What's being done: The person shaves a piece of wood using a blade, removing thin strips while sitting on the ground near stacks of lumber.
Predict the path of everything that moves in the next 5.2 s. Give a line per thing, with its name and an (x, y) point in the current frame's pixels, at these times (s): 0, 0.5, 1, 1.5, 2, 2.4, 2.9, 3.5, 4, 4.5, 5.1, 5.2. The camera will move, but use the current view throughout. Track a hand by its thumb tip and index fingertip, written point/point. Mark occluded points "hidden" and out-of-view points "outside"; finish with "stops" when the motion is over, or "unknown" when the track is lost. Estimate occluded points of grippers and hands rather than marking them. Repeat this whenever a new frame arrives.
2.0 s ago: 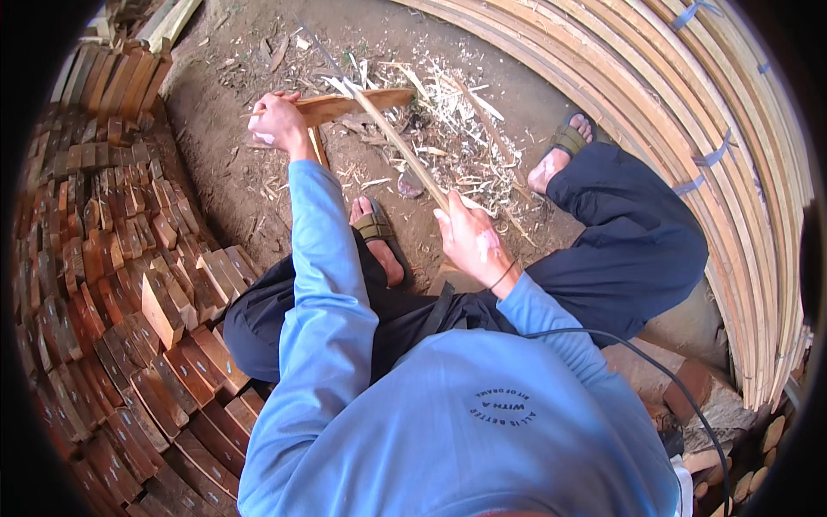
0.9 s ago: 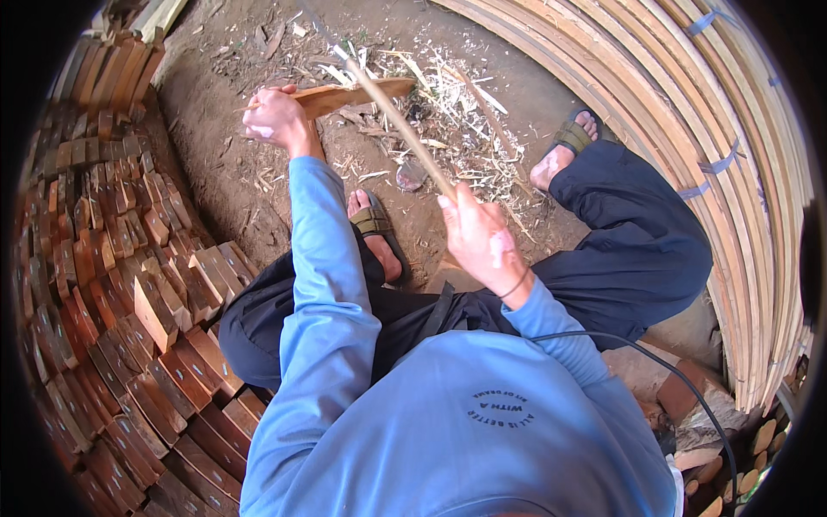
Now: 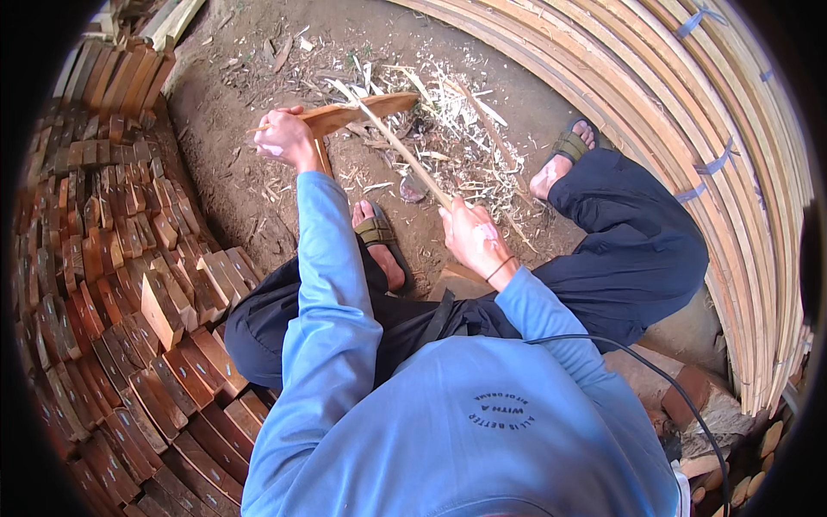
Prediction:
right hand: (442, 207)/(453, 203) (435, 220)/(444, 216) (441, 219)/(451, 212) (435, 210)/(445, 206) (439, 210)/(448, 205) (451, 226)/(462, 226) (451, 219)/(458, 210) (444, 228)/(452, 221) (442, 222)/(451, 215) (444, 226)/(453, 221) (444, 224)/(451, 218) (445, 218)/(452, 210)

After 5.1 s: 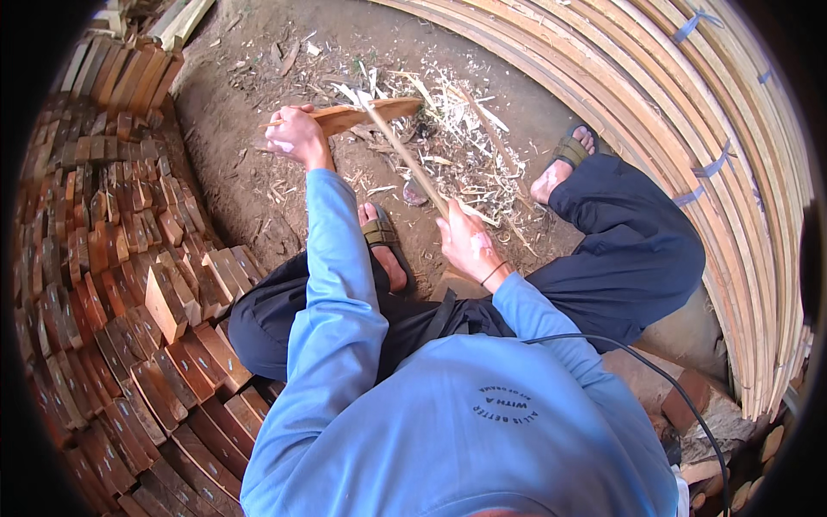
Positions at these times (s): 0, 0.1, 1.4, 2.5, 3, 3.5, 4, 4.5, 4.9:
long-handled blade: (411, 162) (412, 168) (409, 164) (410, 167) (403, 147) (410, 167) (397, 140) (405, 158) (403, 147)
right hand: (444, 226)/(452, 220) (446, 220)/(452, 212) (439, 215)/(448, 217) (445, 218)/(453, 214) (432, 207)/(444, 205) (438, 217)/(453, 220) (438, 192)/(449, 192) (444, 203)/(456, 213) (438, 196)/(451, 203)

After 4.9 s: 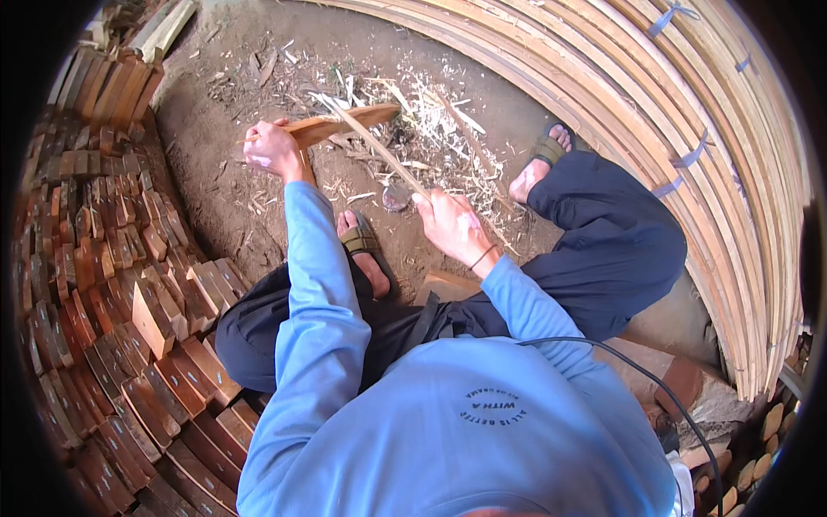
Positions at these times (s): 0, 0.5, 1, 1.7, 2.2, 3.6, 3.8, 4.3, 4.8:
long-handled blade: (384, 153) (398, 167) (380, 156) (386, 143) (386, 164) (399, 147) (385, 175) (376, 155) (391, 173)
right hand: (419, 200)/(433, 207) (435, 215)/(444, 217) (425, 206)/(438, 218) (420, 206)/(431, 216) (420, 211)/(430, 218) (419, 207)/(431, 217) (417, 219)/(429, 229) (417, 219)/(431, 229) (423, 222)/(436, 230)

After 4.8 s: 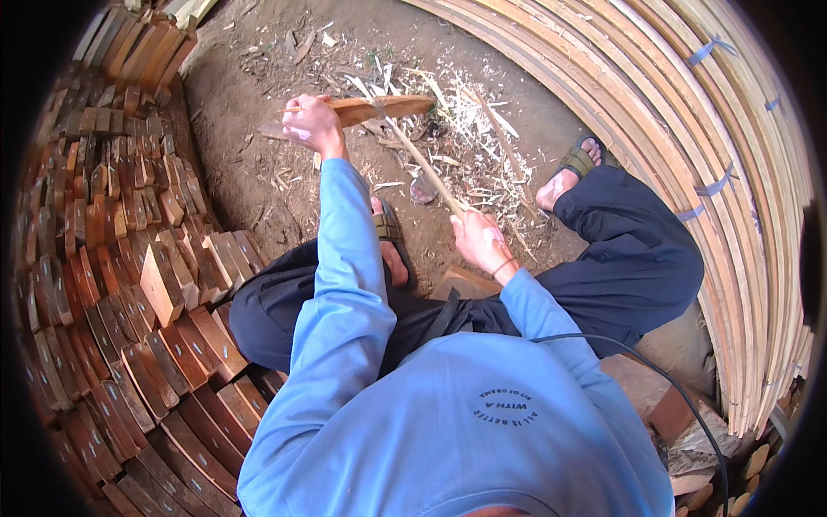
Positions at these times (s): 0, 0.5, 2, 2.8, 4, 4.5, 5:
long-handled blade: (424, 164) (428, 133) (442, 137) (431, 155) (444, 138) (444, 133) (442, 123)
tapered brown wood piece: (362, 109) (361, 109) (380, 95) (364, 116) (382, 89) (381, 77) (366, 91)
left hand: (305, 100)/(322, 98) (304, 102)/(323, 101) (341, 59)/(330, 64) unknown
right hand: (452, 217)/(463, 226) (454, 205)/(464, 215) (476, 178)/(482, 213) (471, 190)/(482, 212) (480, 186)/(488, 205) (480, 177)/(486, 199) (480, 186)/(480, 221)

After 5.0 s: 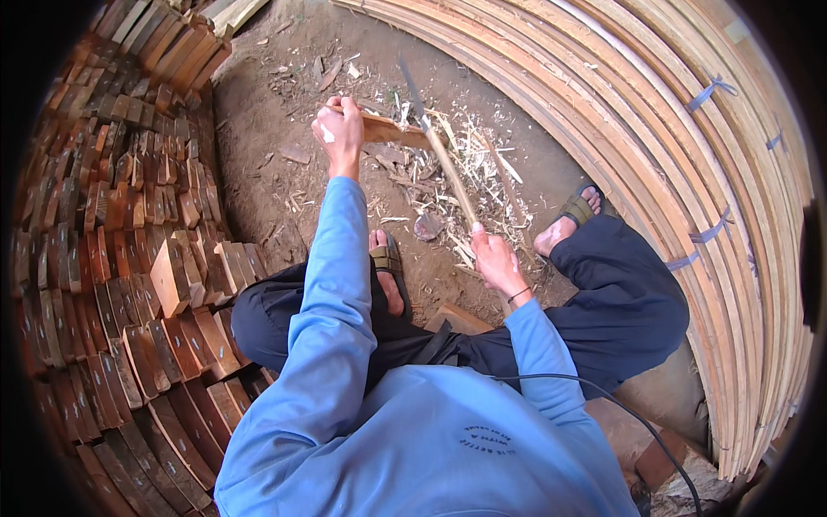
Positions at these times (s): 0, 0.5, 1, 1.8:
long-handled blade: (447, 165) (434, 163) (432, 197) (428, 195)
tapered brown wood piece: (380, 129) (377, 139) (377, 142) (376, 147)
left hand: (347, 99)/(352, 105) (336, 117)/(335, 126) (334, 123)/(336, 132) (335, 131)/(337, 139)
right hand: (477, 228)/(476, 261) (464, 234)/(467, 255) (462, 241)/(470, 260) (461, 241)/(467, 260)

